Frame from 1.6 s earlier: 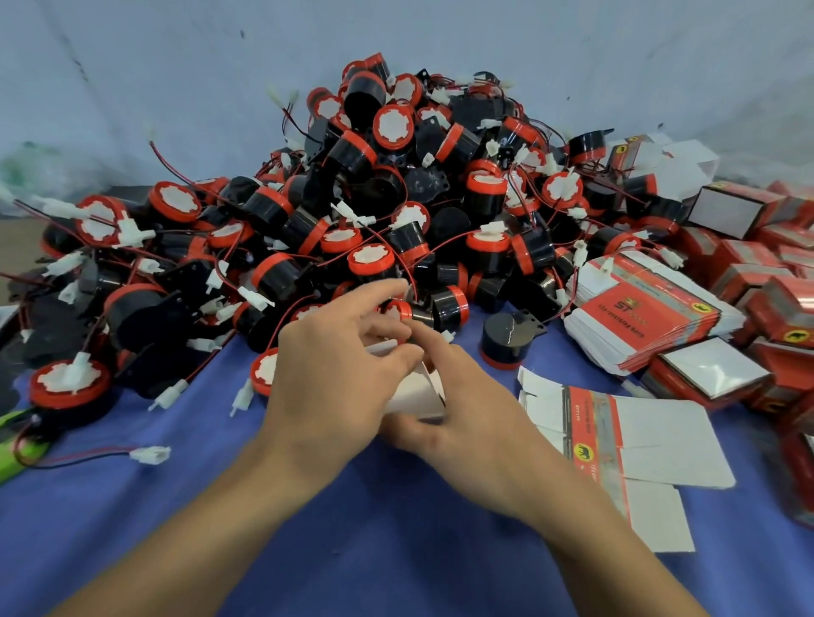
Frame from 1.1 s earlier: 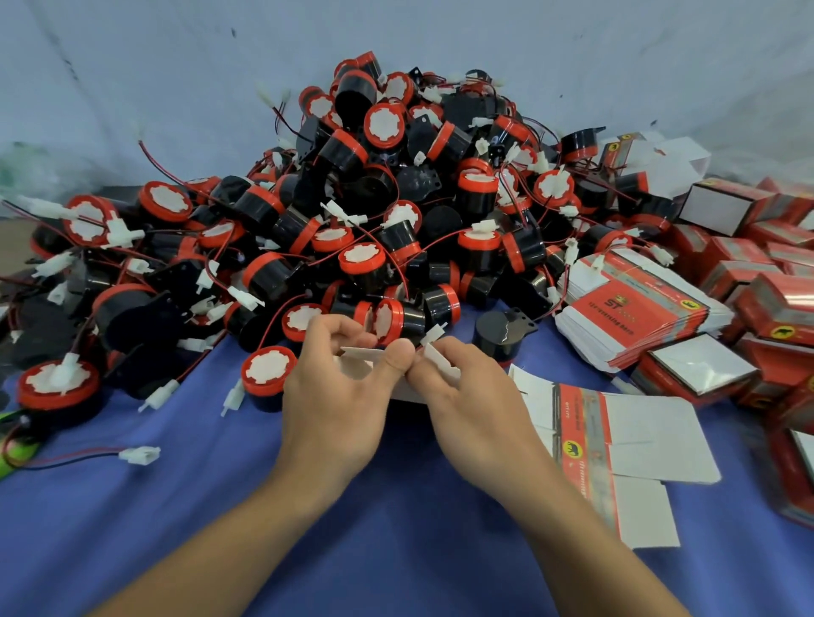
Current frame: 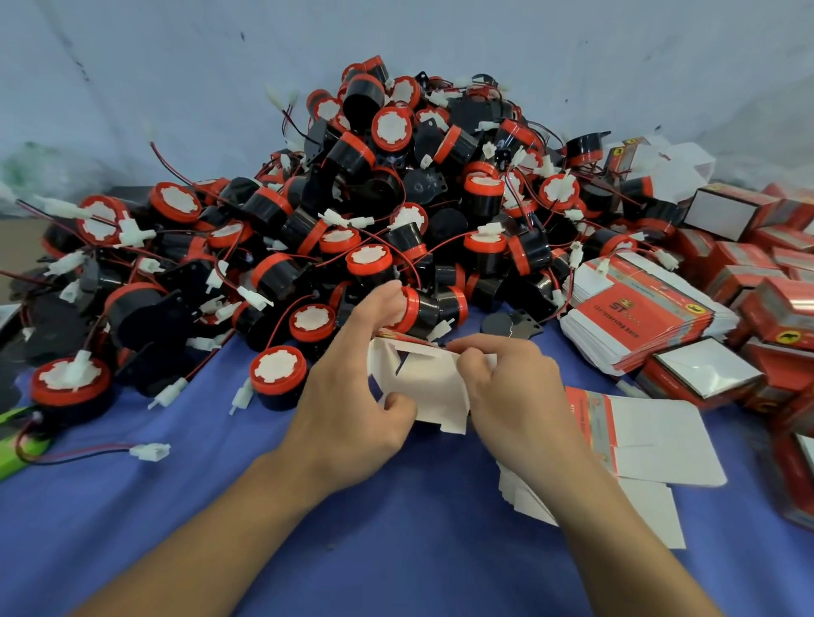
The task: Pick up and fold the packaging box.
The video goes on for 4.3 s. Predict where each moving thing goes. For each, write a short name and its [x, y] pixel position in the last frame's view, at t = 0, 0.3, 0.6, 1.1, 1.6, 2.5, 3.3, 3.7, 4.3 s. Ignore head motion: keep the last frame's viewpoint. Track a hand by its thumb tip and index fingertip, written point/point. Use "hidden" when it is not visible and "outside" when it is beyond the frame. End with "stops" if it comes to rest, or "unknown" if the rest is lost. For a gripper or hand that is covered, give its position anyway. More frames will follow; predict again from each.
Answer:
red and white packaging box: [422, 382] [441, 373] [445, 370] [416, 364] [427, 371] [432, 373] [422, 388] stops
left hand: [395, 399]/[394, 286] [421, 405]/[424, 330] [442, 402]/[428, 324] [411, 366]/[400, 322] [418, 373]/[389, 286] [409, 353]/[427, 316] [409, 371]/[432, 343] [406, 371]/[416, 329] [407, 364]/[413, 331]
right hand: [476, 351]/[437, 354] [510, 341]/[470, 338] [499, 341]/[464, 339] [437, 380]/[431, 348] [457, 406]/[426, 316] [440, 358]/[439, 340] [436, 368]/[423, 337] [437, 362]/[424, 345] [436, 354]/[429, 339]

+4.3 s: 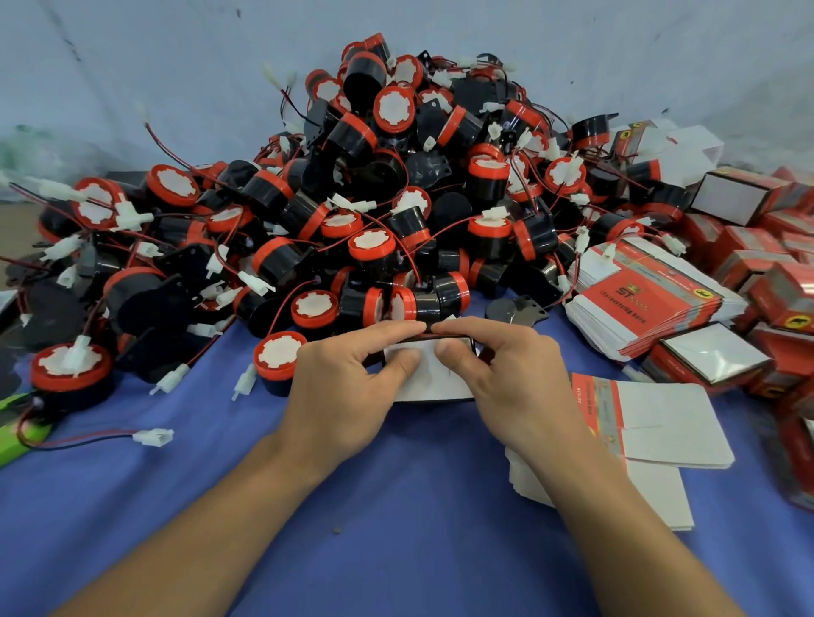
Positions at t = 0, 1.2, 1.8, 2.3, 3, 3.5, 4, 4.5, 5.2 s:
red and white packaging box: [430, 370] [435, 392] [452, 356] [460, 358] [454, 353] stops
round black and red headlamp: [509, 313] [509, 313] [509, 313] [509, 313] [509, 313] [509, 313] [509, 313] [509, 313] [523, 321]
left hand: [412, 349]/[418, 316] [415, 362]/[435, 331] [438, 410]/[430, 397] [425, 426]/[436, 411] [433, 403]/[437, 381] [430, 425]/[425, 413] [440, 415]/[433, 408] [453, 369]/[443, 336] [438, 312]/[426, 288]
right hand: [441, 339]/[434, 324] [449, 341]/[444, 367] [469, 391]/[436, 381] [472, 421]/[448, 402] [462, 408]/[444, 384] [461, 411]/[461, 390] [467, 408]/[457, 387] [546, 328]/[518, 286] [521, 341]/[488, 297]

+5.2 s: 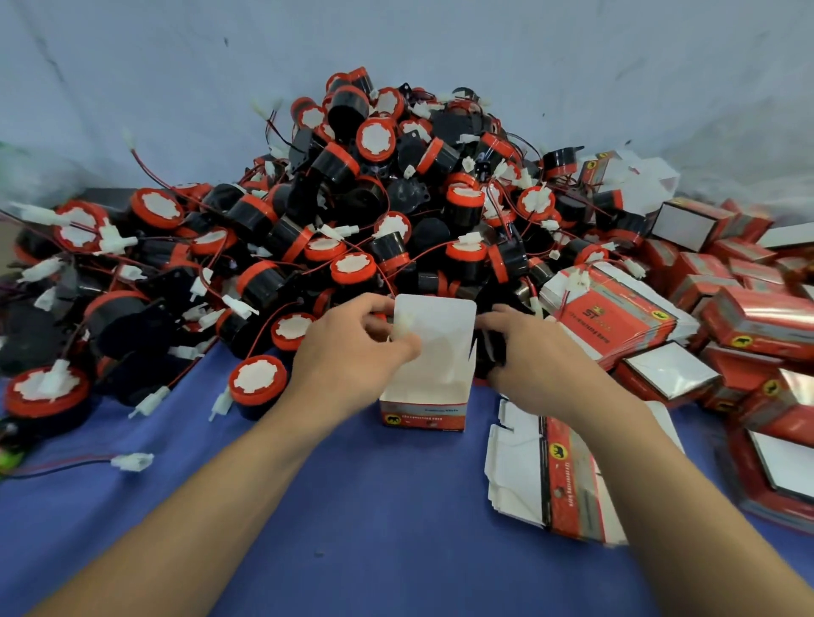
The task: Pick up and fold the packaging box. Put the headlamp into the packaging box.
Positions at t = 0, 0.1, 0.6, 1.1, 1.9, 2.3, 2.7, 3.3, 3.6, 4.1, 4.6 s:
red and white packaging box: [429, 377] [429, 377] [446, 383] [446, 384] [450, 385] [452, 387] [440, 386] [426, 389] [425, 386] [418, 384] [427, 382]
round black and red headlamp: [490, 350] [495, 351] hidden hidden [497, 327] [449, 395] [438, 399] [439, 403] [438, 401] stops
left hand: [416, 334]/[406, 311] [422, 335]/[406, 307] [367, 308]/[374, 275] [411, 400]/[407, 349] [430, 410]/[411, 372] [432, 413]/[420, 364] [432, 399]/[416, 368] [433, 387]/[407, 373] [432, 383]/[410, 361] [442, 397]/[416, 358] [450, 412]/[433, 362]
right hand: [496, 360]/[465, 319] [495, 339]/[481, 301] [494, 357]/[472, 329] [494, 370]/[477, 318] [515, 285]/[534, 351] [476, 351]/[498, 372] [458, 337]/[489, 358] [483, 340]/[507, 326] [461, 339]/[453, 346] [463, 367]/[440, 375] [443, 385]/[468, 402]

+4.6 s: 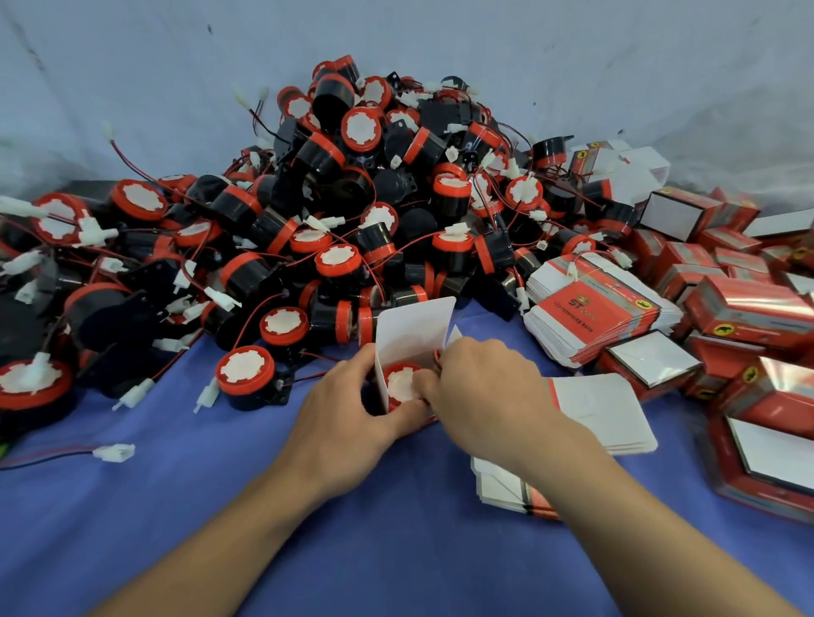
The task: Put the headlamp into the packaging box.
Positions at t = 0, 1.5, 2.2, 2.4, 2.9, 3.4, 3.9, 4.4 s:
left hand: [431, 401]/[416, 352] [398, 384]/[403, 353] [396, 385]/[402, 354] [398, 383]/[403, 356] [398, 385]/[402, 351] [401, 383]/[404, 350] [400, 380]/[401, 350] [400, 383]/[400, 357]
right hand: [427, 375]/[451, 391] [453, 373]/[452, 390] [452, 362]/[452, 379] [447, 392]/[452, 414] [459, 339]/[439, 342] [417, 340]/[411, 339] [441, 341]/[443, 345] [443, 345]/[424, 362]

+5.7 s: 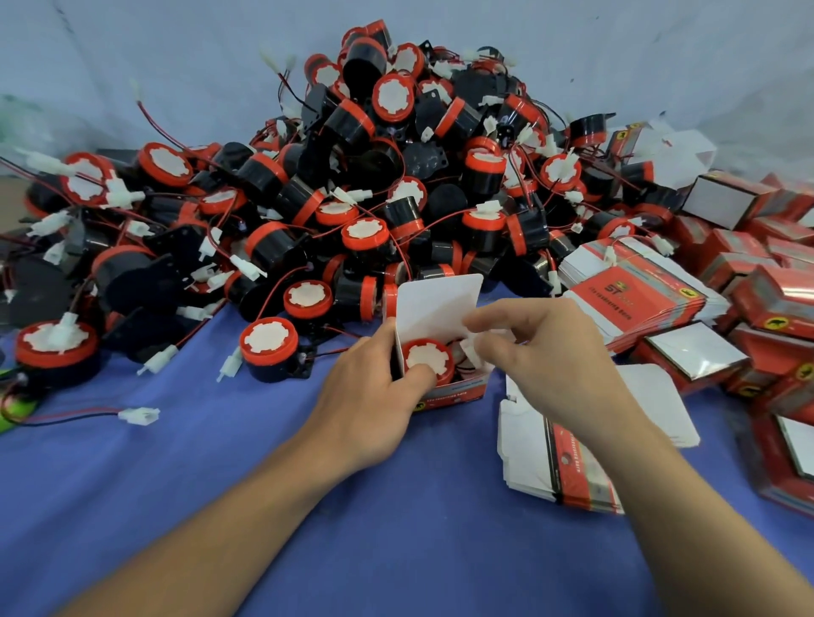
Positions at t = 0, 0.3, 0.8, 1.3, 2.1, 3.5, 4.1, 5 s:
red and white packaging box: [439, 354] [439, 355] [435, 357] [432, 360] [409, 363] [410, 360] [412, 365] [423, 383]
round black and red headlamp: [427, 360] [428, 361] [426, 364] [418, 375] [418, 375] hidden hidden hidden
left hand: [431, 361]/[431, 330] [433, 359]/[433, 327] [429, 362]/[413, 316] [415, 327]/[411, 303] [402, 340]/[403, 311] [410, 344]/[406, 309] [406, 341]/[405, 303] [399, 381]/[425, 368]
right hand: [477, 341]/[462, 324] [464, 345]/[472, 323] [471, 346]/[469, 367] [451, 337]/[468, 349] [420, 362]/[444, 358] [412, 372]/[450, 366] [429, 364]/[416, 373] [434, 388]/[410, 355]

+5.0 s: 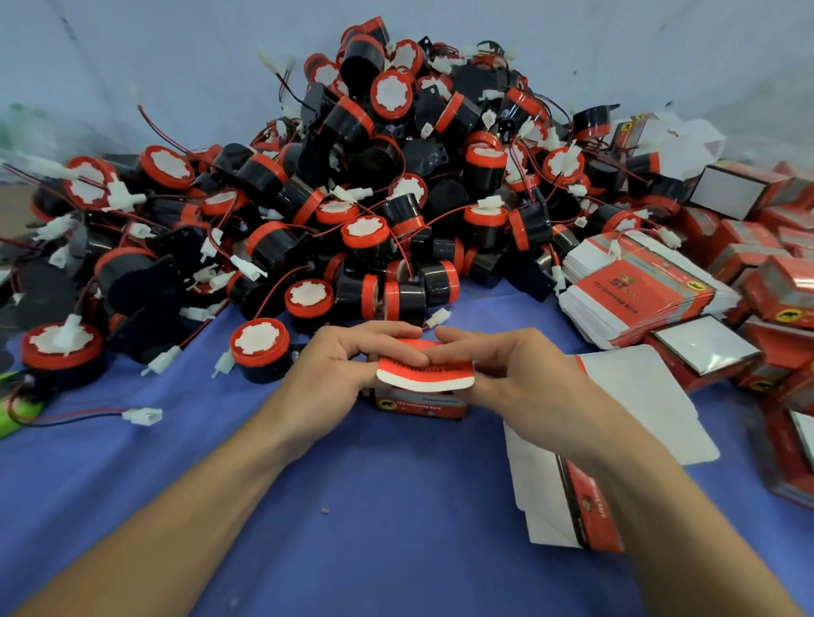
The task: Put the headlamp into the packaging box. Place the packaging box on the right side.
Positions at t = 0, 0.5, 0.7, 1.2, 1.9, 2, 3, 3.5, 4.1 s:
red and white packaging box: [424, 379] [439, 373] [437, 375] [444, 385] [442, 374] [449, 373] [477, 337] outside outside
flat red and white box blank: [591, 439] [591, 439] [591, 439] [591, 439] [591, 439] [591, 439] [591, 439] [572, 448] [572, 427]
left hand: [401, 379]/[427, 365] [422, 376]/[439, 332] [417, 367]/[434, 337] [421, 380]/[436, 349] [427, 392]/[450, 363] [438, 391]/[457, 363] [474, 384]/[463, 305] [615, 417]/[606, 368] [559, 353]/[544, 343]
right hand: [436, 384]/[411, 352] [436, 379]/[426, 339] [442, 373]/[425, 340] [445, 380]/[425, 344] [453, 379]/[440, 323] [451, 373]/[442, 320] [469, 382]/[468, 328] [716, 275]/[707, 271] [579, 366]/[623, 290]

